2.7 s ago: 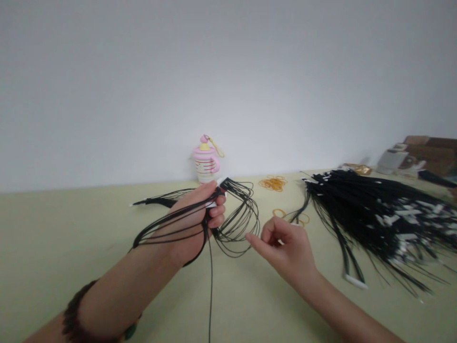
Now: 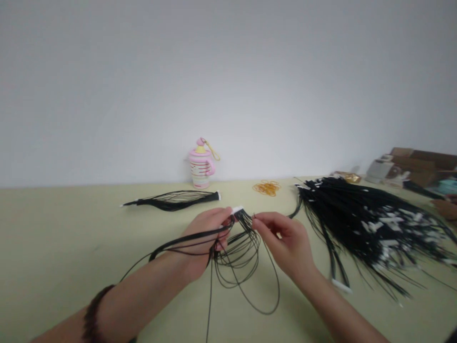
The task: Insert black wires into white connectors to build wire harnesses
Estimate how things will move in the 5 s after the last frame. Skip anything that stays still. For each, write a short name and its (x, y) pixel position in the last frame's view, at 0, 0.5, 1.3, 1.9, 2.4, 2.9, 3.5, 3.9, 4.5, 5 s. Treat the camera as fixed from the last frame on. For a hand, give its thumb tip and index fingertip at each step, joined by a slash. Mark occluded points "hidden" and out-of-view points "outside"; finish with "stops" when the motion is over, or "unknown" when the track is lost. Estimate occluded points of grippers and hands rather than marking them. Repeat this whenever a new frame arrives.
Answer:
black wire harness with white connectors: (232, 246) (236, 247) (239, 249) (240, 249) (239, 251) (239, 254) (238, 255) (238, 256) (241, 259) (220, 216)
left hand: (237, 210)/(233, 224) (243, 215)/(237, 234) (242, 214)/(241, 232) (243, 213)/(238, 235) (244, 217)/(243, 233) (243, 218)/(241, 236) (244, 219)/(240, 237) (244, 217)/(239, 237) (250, 223)/(248, 240) (213, 183)/(209, 191)
right hand: (258, 223)/(254, 221) (256, 234)/(250, 228) (253, 236)/(252, 220) (256, 235)/(255, 226) (256, 236)/(253, 231) (254, 236)/(251, 233) (253, 237)/(249, 233) (254, 237)/(251, 231) (255, 238)/(251, 233) (243, 236)/(241, 232)

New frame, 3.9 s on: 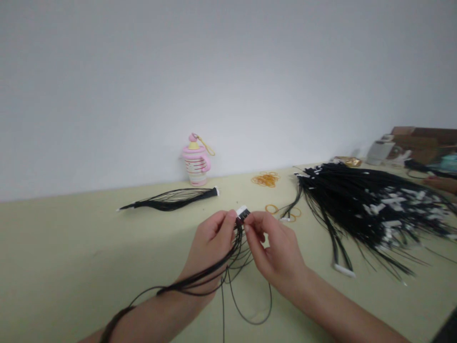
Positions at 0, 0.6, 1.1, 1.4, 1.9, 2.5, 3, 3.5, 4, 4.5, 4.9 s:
black wire harness with white connectors: (234, 252) (238, 254) (213, 212) (214, 212) (227, 216) (229, 224) (228, 238) (232, 243) (232, 243) (234, 247) (235, 252)
left hand: (238, 211)/(235, 232) (245, 217)/(244, 234) (202, 179)/(198, 188) (201, 175)/(198, 186) (213, 186)/(211, 195) (220, 194)/(215, 200) (230, 199)/(224, 216) (235, 204)/(230, 223) (235, 204)/(229, 225) (240, 208)/(235, 229) (245, 214)/(239, 235)
right hand: (251, 231)/(246, 225) (251, 231)/(246, 227) (239, 230)/(238, 227) (246, 226)/(260, 231) (218, 292)/(204, 281) (302, 188)/(293, 181) (246, 237)/(240, 247) (246, 236)/(238, 244) (249, 233)/(241, 245) (250, 233)/(247, 247) (251, 236)/(255, 252)

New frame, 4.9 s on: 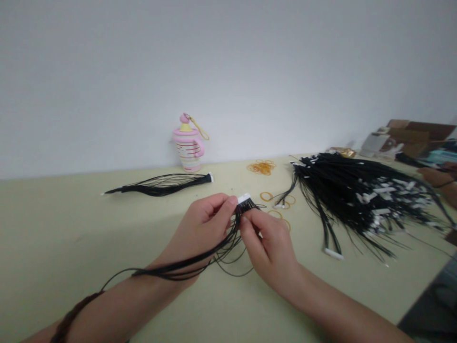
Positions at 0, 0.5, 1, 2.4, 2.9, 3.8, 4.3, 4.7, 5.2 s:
black wire harness with white connectors: (228, 238) (212, 209) (208, 205) (201, 208) (204, 211) (211, 221) (214, 223) stops
left hand: (240, 200)/(233, 221) (208, 168)/(204, 180) (203, 171)/(196, 179) (200, 175)/(199, 190) (207, 182)/(203, 197) (216, 176)/(208, 196) (225, 181)/(219, 202) (226, 183)/(222, 202) (226, 184)/(224, 203)
right hand: (245, 222)/(249, 238) (234, 222)/(230, 227) (236, 217)/(252, 216) (179, 267)/(179, 245) (186, 252)/(193, 252) (232, 205)/(230, 215) (232, 209)/(231, 220) stops

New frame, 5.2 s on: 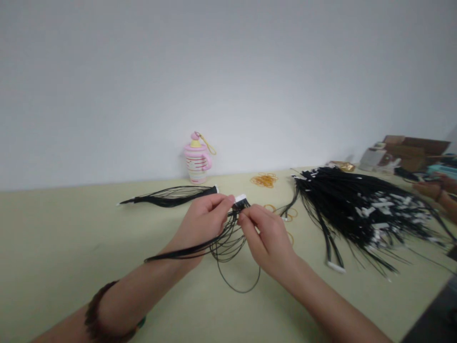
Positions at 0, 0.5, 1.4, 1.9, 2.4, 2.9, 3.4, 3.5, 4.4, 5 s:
black wire harness with white connectors: (227, 234) (227, 231) (228, 235) (231, 241) (232, 242) (232, 244) (232, 243) (232, 243) (234, 245) (202, 196)
left hand: (237, 197)/(235, 214) (232, 193)/(226, 209) (236, 196)/(229, 213) (242, 204)/(236, 220) (242, 203)/(238, 221) (241, 203)/(235, 220) (242, 204)/(239, 220) (242, 205)/(240, 220) (244, 207)/(239, 224) (197, 168)/(188, 179)
right hand: (244, 219)/(244, 229) (243, 216)/(242, 214) (242, 226)/(242, 230) (247, 227)/(246, 233) (246, 220)/(247, 228) (247, 219)/(251, 230) (246, 218)/(254, 231) (246, 217)/(254, 230) (245, 220)/(246, 230) (243, 217)/(248, 230)

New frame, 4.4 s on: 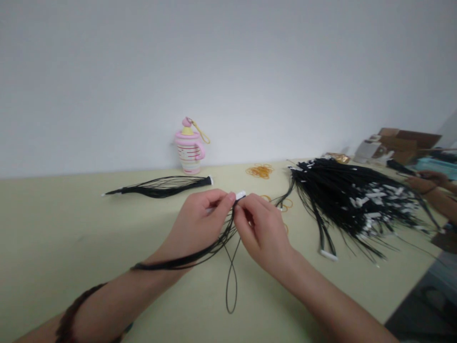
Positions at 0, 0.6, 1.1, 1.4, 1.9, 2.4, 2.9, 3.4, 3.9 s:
black wire harness with white connectors: (226, 236) (190, 185) (179, 210) (187, 248) (231, 221) (235, 238) (231, 255) (225, 245) (224, 190)
left hand: (238, 196)/(232, 215) (185, 154)/(174, 165) (200, 171)/(188, 188) (215, 186)/(216, 195) unknown
right hand: (238, 210)/(240, 221) (235, 207)/(241, 221) (240, 201)/(239, 197) (219, 223)/(219, 230) (257, 180)/(249, 193) (268, 172)/(252, 194) (295, 182)/(256, 234) (309, 195)/(262, 214) (280, 180)/(276, 183)

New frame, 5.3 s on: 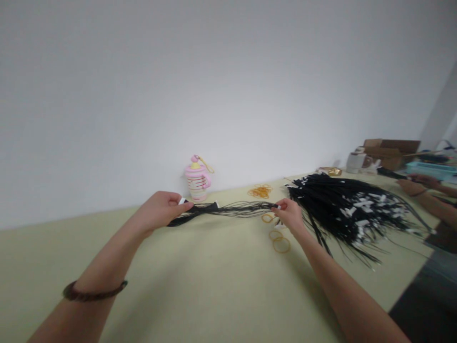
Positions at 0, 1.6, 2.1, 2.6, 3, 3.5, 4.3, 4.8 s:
black wire harness with white connectors: (232, 210) hidden (158, 275) (167, 276) (174, 277) (173, 283) (180, 269) (182, 221)

